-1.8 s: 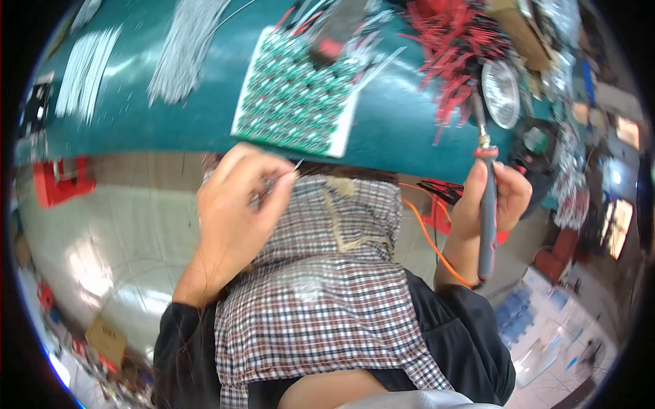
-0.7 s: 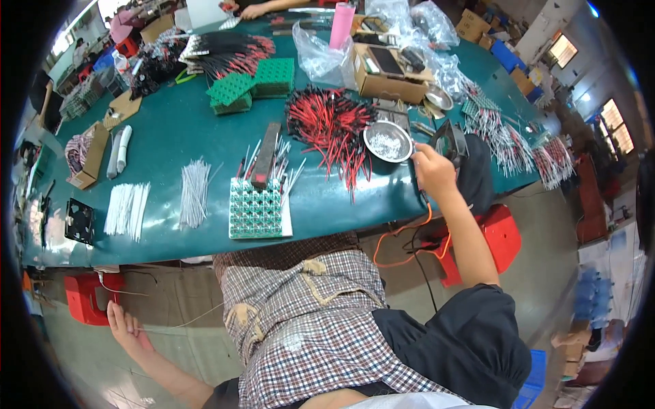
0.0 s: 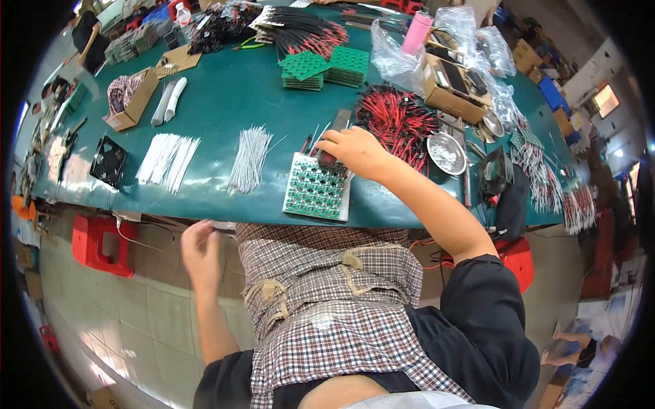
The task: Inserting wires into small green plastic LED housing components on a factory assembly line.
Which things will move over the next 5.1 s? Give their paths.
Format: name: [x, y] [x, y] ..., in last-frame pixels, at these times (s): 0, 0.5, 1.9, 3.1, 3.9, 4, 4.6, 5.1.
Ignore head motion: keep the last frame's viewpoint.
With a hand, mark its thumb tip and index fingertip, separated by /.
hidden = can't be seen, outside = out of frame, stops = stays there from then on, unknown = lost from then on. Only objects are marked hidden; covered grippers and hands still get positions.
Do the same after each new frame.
dark metal bar with red tip: [335, 137] [322, 118] stops
green circuit panel with soldered wires: [316, 187] [321, 184] [394, 150] [427, 147] [550, 126] [519, 137] stops
white foam pad: [344, 199] [344, 199] [344, 199] [344, 199] [344, 199] [344, 199] [323, 191] [269, 130]
left hand: [213, 235]/[208, 224] [307, 215]/[295, 186] [323, 340]/[327, 332] [264, 367]/[264, 351] [328, 348]/[347, 336] [315, 353]/[337, 346] [326, 227]/[338, 211] [266, 172]/[283, 152]
right hand: [336, 153]/[322, 146] [310, 128]/[307, 123] [418, 182]/[407, 142] [443, 179]/[450, 142] [560, 120]/[566, 131] [541, 104]/[548, 110] [341, 98]/[338, 72] [306, 80]/[306, 76]

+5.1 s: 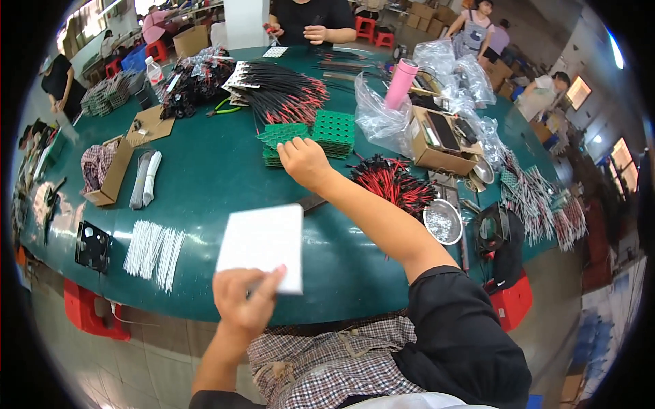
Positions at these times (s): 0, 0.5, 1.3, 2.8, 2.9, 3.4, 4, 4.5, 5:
white foam pad: [261, 248] [233, 194] stops
green circuit panel of round boards: [283, 135] [327, 234] [331, 295] [333, 289] stops
red-black connector wire: hidden hidden [365, 231] [345, 324] [343, 324] [342, 305] [367, 263] [371, 257] [366, 273]
pair of thin white wires: hidden hidden hidden hidden hidden hidden hidden [168, 251] [195, 231]
left hand: [264, 286]/[280, 269] [242, 211]/[246, 188] [333, 329]/[345, 300] [340, 326]/[333, 317] [342, 329]/[333, 320] [318, 323]/[308, 305] [165, 265]/[158, 264] [161, 263]/[157, 266] [192, 250]/[180, 245]
right hand: [287, 157]/[286, 152] [331, 260]/[324, 246] [373, 235]/[379, 233] [348, 329]/[345, 326] [350, 325]/[348, 323] [350, 304]/[347, 301] [368, 270]/[367, 267] [369, 266]/[369, 262] [350, 274]/[349, 271]

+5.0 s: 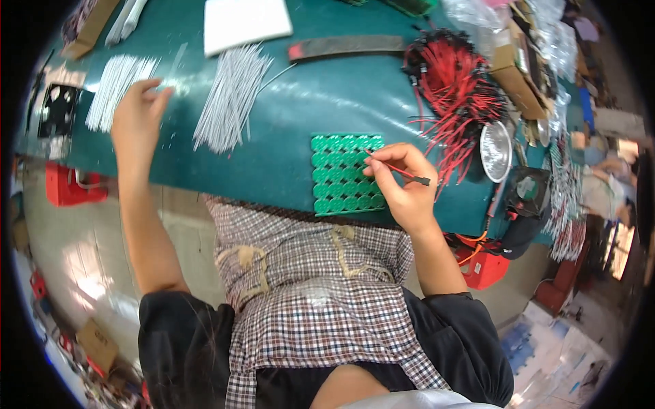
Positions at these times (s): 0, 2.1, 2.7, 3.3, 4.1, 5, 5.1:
red-black connector wire: [399, 171] [319, 120] stops
red-black connector wire: hidden hidden hidden [415, 100] [440, 109] [416, 111] [416, 112]
pair of thin white wires: [176, 65] [268, 163] [274, 162] [275, 161] [283, 140] [305, 94] [300, 95]
left hand: [166, 90]/[154, 84] [303, 158]/[303, 148] [304, 154]/[303, 147] [306, 155]/[304, 148] [315, 154]/[306, 152] [310, 149]/[298, 146] [311, 150]/[300, 146]
right hand: [374, 163]/[374, 158] [330, 153]/[334, 147] [380, 130]/[377, 124] [416, 113]/[425, 114] [440, 106]/[439, 109] [411, 122]/[414, 119] [408, 124]/[410, 118]

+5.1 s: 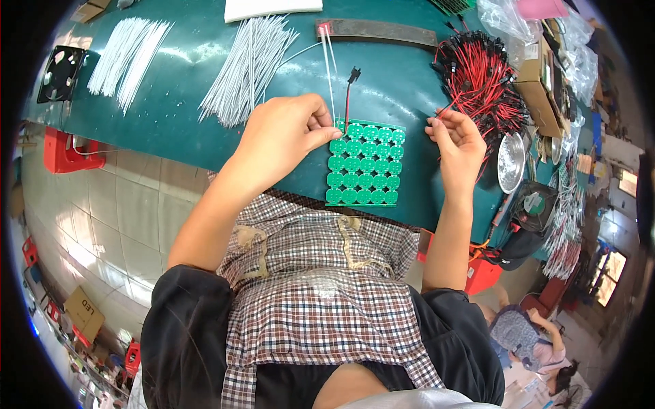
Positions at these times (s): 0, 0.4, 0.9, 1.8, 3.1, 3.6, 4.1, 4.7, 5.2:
red-black connector wire: [444, 109] [416, 128] [396, 127] [386, 152] [363, 102] stops
red-black connector wire: hidden hidden hidden hidden hidden hidden [443, 119] [460, 117] [445, 139]
pair of thin white wires: [330, 72] [346, 71] [327, 72] stops
pair of thin white wires: hidden hidden hidden [212, 84] [269, 140] [311, 149] [316, 150] [325, 133] [345, 81]
left hand: [330, 131]/[319, 125] [331, 129]/[322, 126] [164, 61]/[153, 58] [218, 74]/[206, 78] [307, 144]/[304, 138] [338, 142]/[339, 134] [337, 142]/[339, 136] [341, 140]/[340, 134] [347, 136]/[334, 132]
right hand: [432, 119]/[435, 114] [404, 130]/[401, 122] [391, 137]/[391, 125] [372, 145]/[375, 138] [364, 137]/[368, 130] [424, 124]/[430, 113] [441, 121]/[449, 122] [458, 122]/[461, 123] [465, 131]/[469, 138]

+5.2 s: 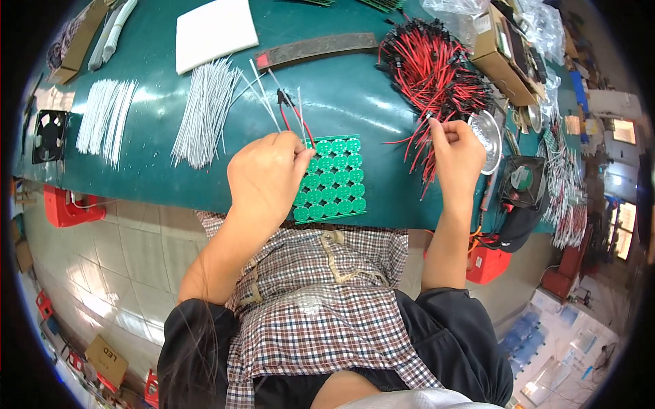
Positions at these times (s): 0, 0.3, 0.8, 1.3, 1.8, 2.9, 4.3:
red-black connector wire: [411, 136] [407, 143] [410, 137] [413, 130] [406, 122] [379, 152] [366, 156]
pair of thin white wires: [294, 104] [287, 100] [284, 93] [283, 107] [285, 99] stops
pair of thin white wires: hidden hidden hidden hidden hidden [188, 93] [280, 184]
left hand: [308, 155]/[294, 154] [306, 153]/[296, 154] [303, 155]/[294, 155] [296, 161]/[281, 162] [123, 125]/[115, 128] [188, 118]/[179, 126] [304, 165]/[303, 155]
right hand: [429, 123]/[435, 129] [420, 127]/[428, 136] [424, 130]/[422, 129] [408, 116]/[413, 124] [404, 113]/[402, 116] [352, 149]/[359, 147] [346, 152]/[353, 151]

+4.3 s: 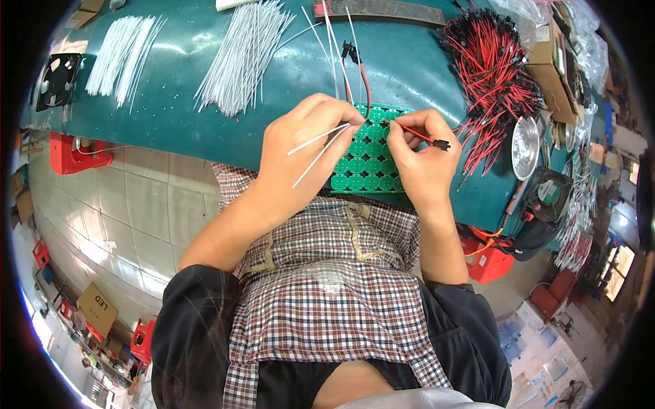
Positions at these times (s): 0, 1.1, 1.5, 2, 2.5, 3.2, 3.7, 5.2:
red-black connector wire: [418, 134] [402, 115] [389, 81] [378, 82] [378, 82] [378, 78] [365, 89] [367, 91]
pair of thin white wires: [320, 146] [338, 145] [340, 145] [340, 147] [346, 130] [365, 56] [371, 59] [373, 61]
left hand: [350, 130]/[353, 119] [361, 128]/[363, 122] [361, 126]/[363, 119] [362, 127]/[363, 119] [364, 124]/[362, 118] [369, 121]/[355, 115] [366, 120]/[356, 117] [213, 90]/[208, 86]
right hand: [394, 124]/[402, 125] [389, 123]/[393, 113] [387, 116]/[395, 109] [392, 116]/[398, 111] [444, 121]/[447, 118] [382, 103]/[380, 95] [384, 116]/[387, 109] [449, 117]/[451, 116]

